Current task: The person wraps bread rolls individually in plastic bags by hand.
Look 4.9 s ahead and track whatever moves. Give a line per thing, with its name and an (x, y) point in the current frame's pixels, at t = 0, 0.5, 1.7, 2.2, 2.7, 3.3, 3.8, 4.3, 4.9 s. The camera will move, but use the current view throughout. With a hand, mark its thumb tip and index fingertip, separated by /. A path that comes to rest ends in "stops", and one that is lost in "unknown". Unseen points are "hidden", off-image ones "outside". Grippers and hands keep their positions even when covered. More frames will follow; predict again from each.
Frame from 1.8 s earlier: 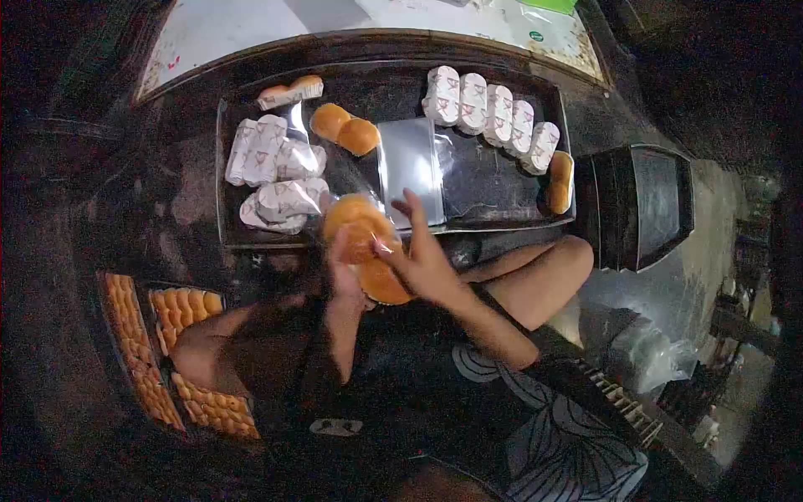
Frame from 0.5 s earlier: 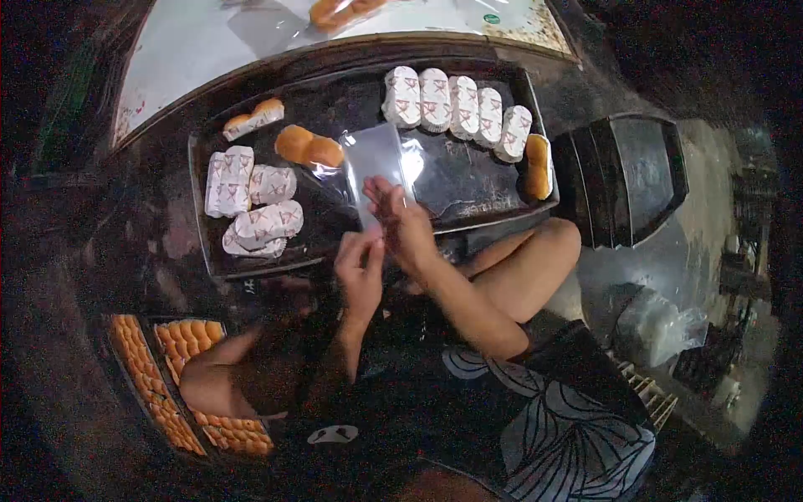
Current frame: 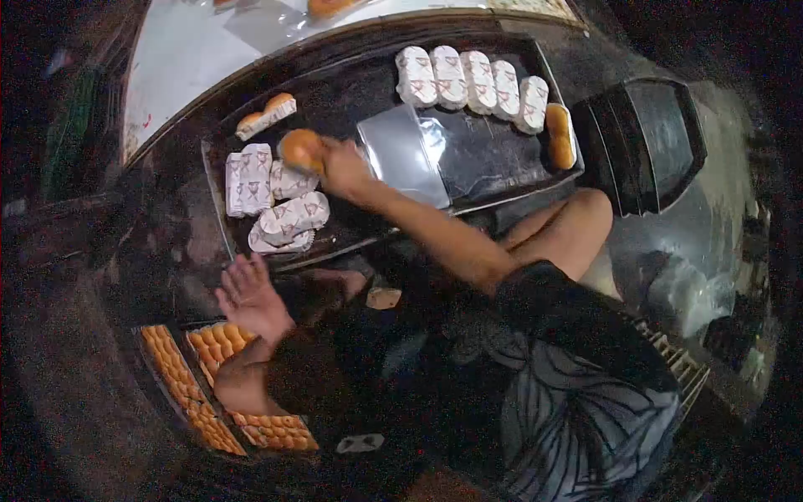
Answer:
double bread roll in paper liner: (305, 151) (325, 233) hidden hidden hidden hidden hidden hidden hidden
double bread roll in paper liner: (294, 215) (294, 215) (294, 215) (288, 218) (355, 246) (333, 247) hidden hidden hidden
double bread roll in paper liner: (294, 179) (294, 179) (294, 179) (294, 179) (294, 179) (294, 179) (294, 179) (294, 179) (330, 215)
clear plastic bag: (245, 276) (277, 244) hidden hidden hidden hidden hidden hidden hidden
clear plastic bag: hidden hidden (378, 213) (276, 284) (290, 243) (322, 243) hidden hidden hidden
clear plastic bag: hidden hidden hidden hidden hidden hidden (393, 189) (331, 204) (243, 266)
left hand: (224, 283)/(234, 264) (278, 257)/(263, 228) (405, 236)/(402, 230) (273, 282)/(280, 261) (273, 254)/(268, 225) (337, 250)/(336, 232) (391, 229)/(389, 222) (392, 224)/(385, 211) (228, 281)/(229, 257)
right hand: (324, 178)/(318, 156) (355, 274)/(333, 242) (412, 234)/(413, 225) (308, 226)/(291, 206) (357, 245)/(357, 230) (365, 265)/(358, 213) (385, 214)/(386, 194) (391, 188)/(373, 187) (320, 214)/(313, 197)

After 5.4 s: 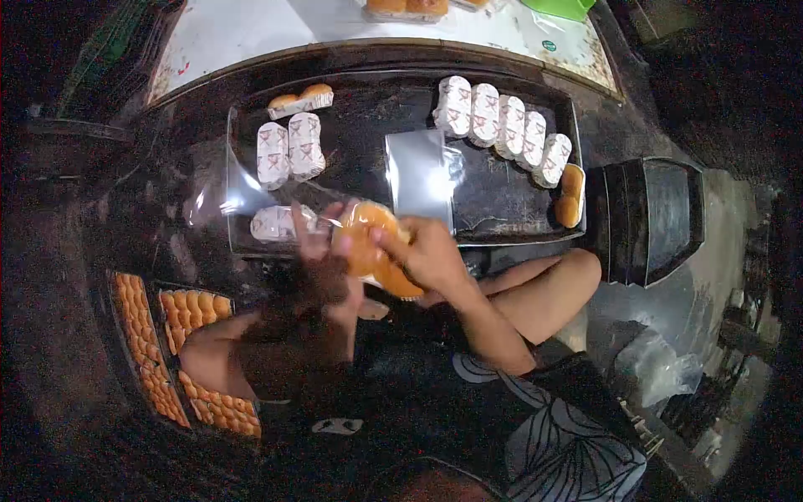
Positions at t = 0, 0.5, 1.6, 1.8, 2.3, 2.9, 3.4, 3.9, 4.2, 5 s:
double bread roll in paper liner: (380, 248) (349, 232) (513, 111) (517, 122) (388, 202) hidden hidden hidden hidden hidden
double bread roll in paper liner: (305, 146) (305, 146) (305, 146) (305, 146) (305, 146) (305, 146) (305, 146) (357, 198) (325, 244) (337, 212)
clear plastic bag: (295, 207) (349, 232) (516, 111) (520, 122) (393, 202) hidden hidden hidden hidden hidden
clear plastic bag: hidden hidden hidden hidden hidden hidden (325, 215) (249, 242) (261, 234) (320, 209)
left hand: (340, 240)/(293, 208) (345, 245)/(358, 241) (378, 241)/(371, 227) (394, 241)/(389, 225) (418, 217)/(418, 204) (405, 248)/(399, 243) (290, 231)/(292, 207) (229, 253)/(239, 228) (240, 252)/(244, 216) (346, 221)/(350, 206)
right hand: (371, 246)/(389, 244) (375, 276)/(385, 221) (473, 150)/(499, 117) (525, 150)/(531, 127) (434, 216)/(442, 189) (415, 279)/(418, 269) (332, 201)/(309, 205) (366, 198)/(358, 196) (352, 259)/(340, 222) (375, 227)/(377, 189)

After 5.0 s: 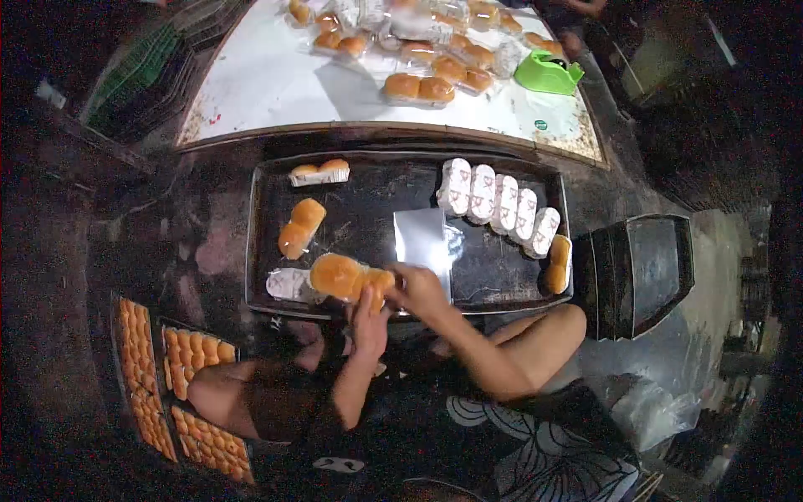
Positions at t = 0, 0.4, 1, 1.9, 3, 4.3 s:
double bread roll in paper liner: (351, 280) (353, 261) hidden hidden hidden hidden
double bread roll in paper liner: (300, 227) (300, 227) (300, 227) (290, 220) (354, 281) hidden
clear plastic bag: (339, 276) (340, 247) hidden hidden hidden hidden
clear plastic bag: hidden hidden hidden (270, 287) (342, 269) hidden
left hand: (361, 289)/(364, 276) (373, 289)/(375, 275) (393, 321)/(394, 311) (263, 291)/(266, 279) (356, 289)/(363, 278) (394, 311)/(390, 304)
right hand: (385, 295)/(388, 263) (384, 288)/(403, 266) (404, 331)/(405, 323) (296, 254)/(274, 240) (379, 327)/(370, 296) (397, 269)/(380, 265)

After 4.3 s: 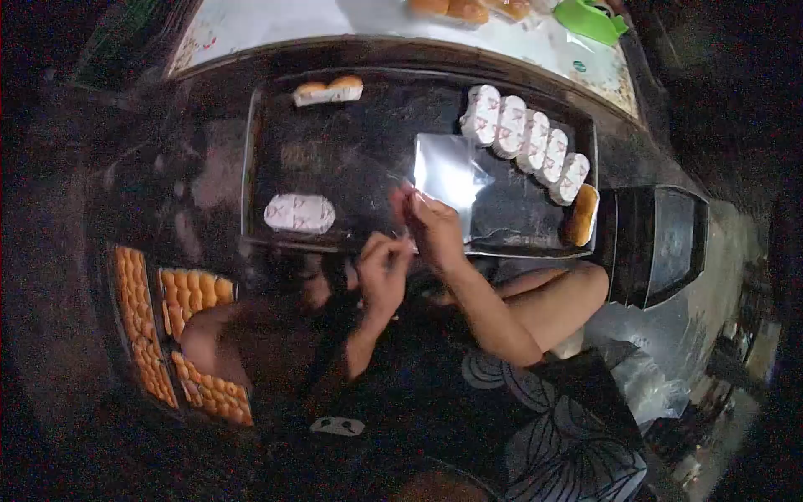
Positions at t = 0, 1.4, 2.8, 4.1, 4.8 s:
double bread roll in paper liner: (299, 213) (387, 248) hidden hidden hidden
double bread roll in paper liner: (327, 90) (327, 90) (327, 90) (359, 209) hidden
clear plastic bag: (380, 201) (364, 179) hidden hidden hidden
clear plastic bag: hidden hidden (385, 187) (362, 199) hidden
left hand: (410, 247)/(406, 238) (401, 228)/(370, 200) (439, 227)/(436, 218) (374, 226)/(366, 205) (429, 195)/(419, 189)
right hand: (417, 198)/(396, 193) (395, 240)/(424, 210) (443, 187)/(425, 195) (415, 243)/(429, 206) (479, 169)/(510, 168)

